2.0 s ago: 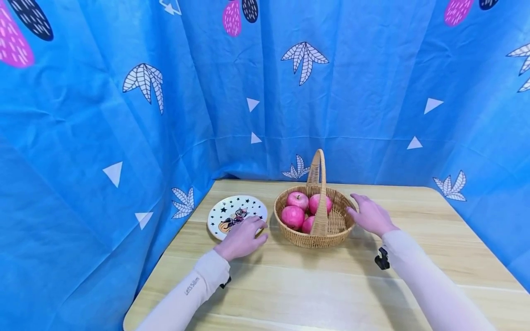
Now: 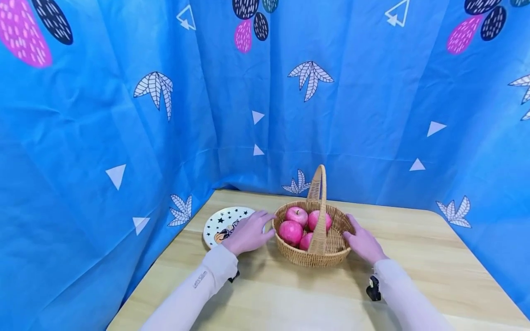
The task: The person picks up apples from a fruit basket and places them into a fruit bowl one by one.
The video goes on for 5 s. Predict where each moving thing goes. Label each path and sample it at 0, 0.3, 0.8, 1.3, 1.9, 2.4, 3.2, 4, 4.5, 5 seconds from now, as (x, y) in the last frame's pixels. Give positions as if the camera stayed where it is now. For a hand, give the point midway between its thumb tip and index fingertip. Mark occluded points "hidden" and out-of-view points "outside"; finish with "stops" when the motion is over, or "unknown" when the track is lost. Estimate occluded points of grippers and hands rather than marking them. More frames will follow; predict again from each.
left hand: (273, 224) (276, 219) (283, 215) (288, 211) (288, 215) (290, 220) (291, 231) stops

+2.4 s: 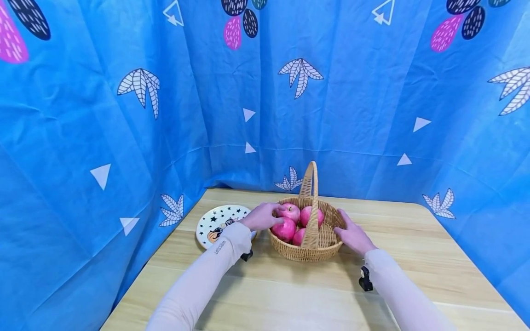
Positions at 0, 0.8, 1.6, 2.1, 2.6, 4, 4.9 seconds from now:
pink-red apple: (284, 228) (284, 228) (285, 229) (285, 229) (284, 227) (281, 212) (264, 210)
left hand: (283, 216) (284, 227) (284, 227) (284, 227) (284, 225) (281, 210) (263, 207)

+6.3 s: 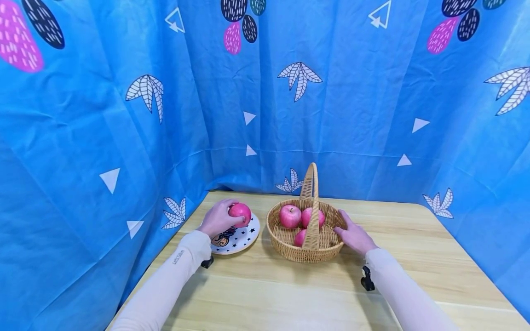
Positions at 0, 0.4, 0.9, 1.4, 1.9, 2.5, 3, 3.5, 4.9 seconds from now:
pink-red apple: (239, 215) (237, 216) (235, 218) (232, 220) (230, 220) (229, 220) (227, 220) stops
left hand: (238, 210) (235, 212) (234, 214) (229, 214) (226, 214) (223, 217) (220, 218) (215, 215) (213, 214)

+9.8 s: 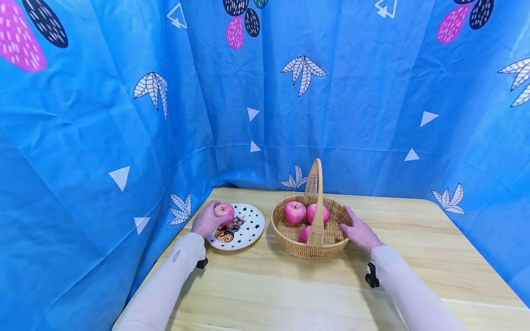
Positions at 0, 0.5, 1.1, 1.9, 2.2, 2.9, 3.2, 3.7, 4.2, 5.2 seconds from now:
left hand: (221, 209) (221, 208) (221, 206) (224, 196) (232, 193) (253, 191) (261, 190) (275, 192) (285, 197) (292, 202)

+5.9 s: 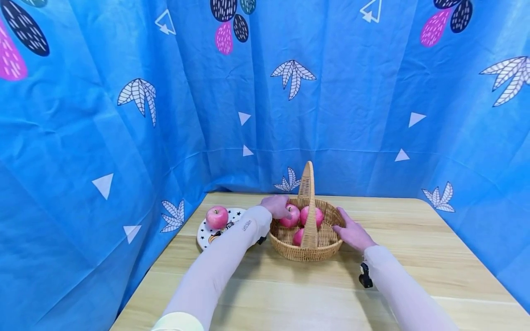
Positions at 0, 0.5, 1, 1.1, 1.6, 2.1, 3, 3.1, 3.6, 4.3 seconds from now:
pink-red apple: (289, 216) (289, 216) (289, 217) (289, 217) (291, 217) (292, 217) (290, 215) (290, 214) (288, 210) (284, 206)

